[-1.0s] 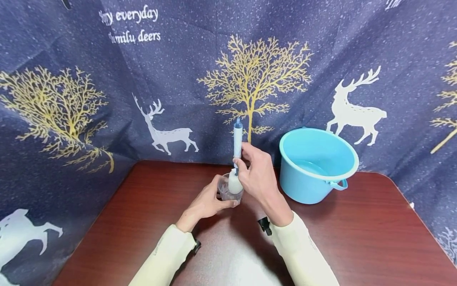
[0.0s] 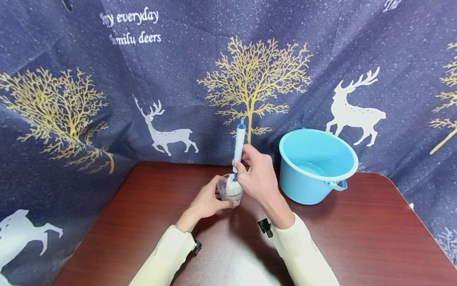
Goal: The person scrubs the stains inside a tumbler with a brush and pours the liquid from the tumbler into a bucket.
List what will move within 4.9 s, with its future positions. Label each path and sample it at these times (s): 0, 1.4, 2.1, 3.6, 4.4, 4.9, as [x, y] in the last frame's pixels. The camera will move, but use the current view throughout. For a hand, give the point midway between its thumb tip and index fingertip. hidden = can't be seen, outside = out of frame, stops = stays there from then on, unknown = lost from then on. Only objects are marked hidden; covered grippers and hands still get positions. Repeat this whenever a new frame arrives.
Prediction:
right hand: [235, 160] [228, 157] [229, 154] [233, 151] [233, 153] [233, 156]

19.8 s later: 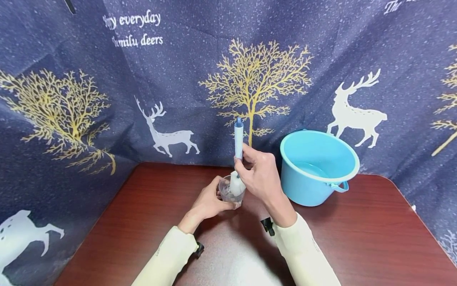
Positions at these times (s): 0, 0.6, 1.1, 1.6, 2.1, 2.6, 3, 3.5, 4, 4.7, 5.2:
blue-handled cup brush with white sponge head: [239, 156] [239, 157] [239, 157] [238, 157] [237, 156] [238, 154] [238, 153] [240, 152] [243, 151] [253, 152] [256, 167]
right hand: [235, 156] [233, 158] [233, 157] [231, 156] [230, 154] [231, 153] [232, 152] [234, 150] [238, 148] [248, 149] [252, 159]

